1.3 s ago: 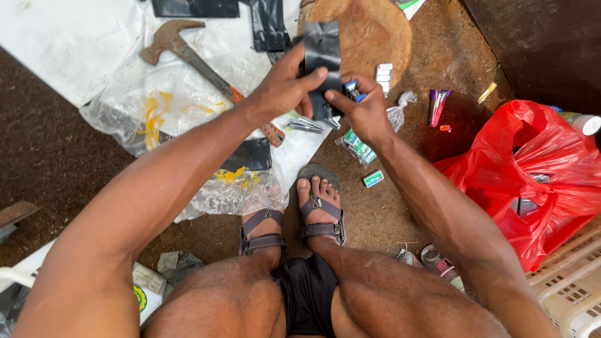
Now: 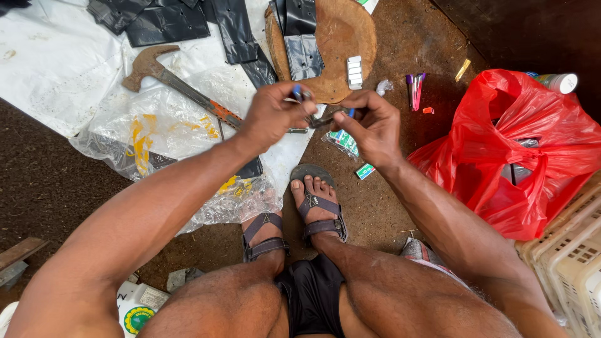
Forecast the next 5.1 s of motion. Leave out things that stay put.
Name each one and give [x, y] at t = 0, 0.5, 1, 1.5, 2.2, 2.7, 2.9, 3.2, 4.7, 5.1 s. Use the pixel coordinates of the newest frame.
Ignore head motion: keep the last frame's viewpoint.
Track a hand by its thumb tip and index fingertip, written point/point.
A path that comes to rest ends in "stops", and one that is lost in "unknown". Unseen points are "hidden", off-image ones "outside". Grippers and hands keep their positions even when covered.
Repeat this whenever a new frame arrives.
blue and silver stapler: [315, 110] [297, 132] [312, 130] [316, 154] [320, 155] [303, 166] [301, 167] [307, 163] [276, 139] [272, 137]
left hand: [314, 106]/[314, 96] [308, 98]/[323, 98] [321, 134]/[321, 148] [321, 154]/[318, 167] [322, 154]/[319, 168] [305, 167]/[332, 148] [314, 158]/[321, 163] [310, 163]/[329, 154] [285, 132]/[295, 124] [280, 130]/[290, 123]
right hand: [337, 117]/[342, 110] [329, 126]/[330, 102] [326, 143]/[324, 127] [328, 159]/[325, 150] [328, 161]/[325, 152] [337, 148]/[334, 143] [337, 151]/[336, 145] [339, 142]/[336, 135] [357, 87]/[359, 82] [332, 96]/[330, 82]

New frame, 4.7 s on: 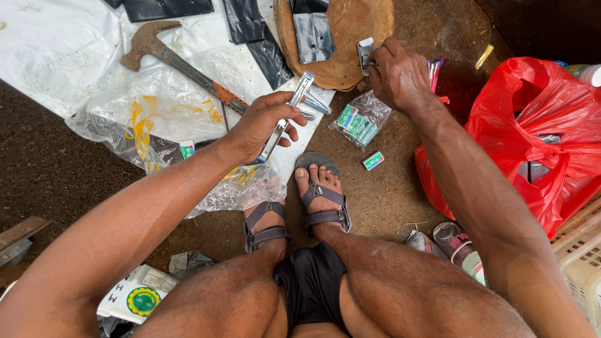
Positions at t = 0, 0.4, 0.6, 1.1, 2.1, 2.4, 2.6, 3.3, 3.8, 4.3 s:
blue and silver stapler: [285, 118] [280, 116] [274, 117] [272, 116] [272, 99] [275, 101] [276, 104] [276, 138] [273, 137] [283, 122]
strip of staples: hidden [334, 75] [334, 75] [331, 77] [316, 93] [301, 106] [296, 113] [301, 117] [296, 121] hidden
left hand: [295, 110]/[306, 103] [290, 108]/[300, 101] [285, 108]/[293, 105] [282, 108]/[291, 104] [297, 112]/[289, 82] [297, 113]/[292, 87] [296, 117]/[296, 93] [292, 134]/[305, 110] [287, 132]/[307, 111] [293, 119]/[305, 106]
right hand: [374, 65]/[376, 60] [346, 74]/[345, 59] [351, 69]/[339, 62] [351, 73]/[330, 72] [324, 97]/[323, 83] [304, 114]/[306, 98] [302, 125]/[305, 101] [312, 119]/[311, 109] [308, 125]/[299, 113] [314, 111]/[306, 85]

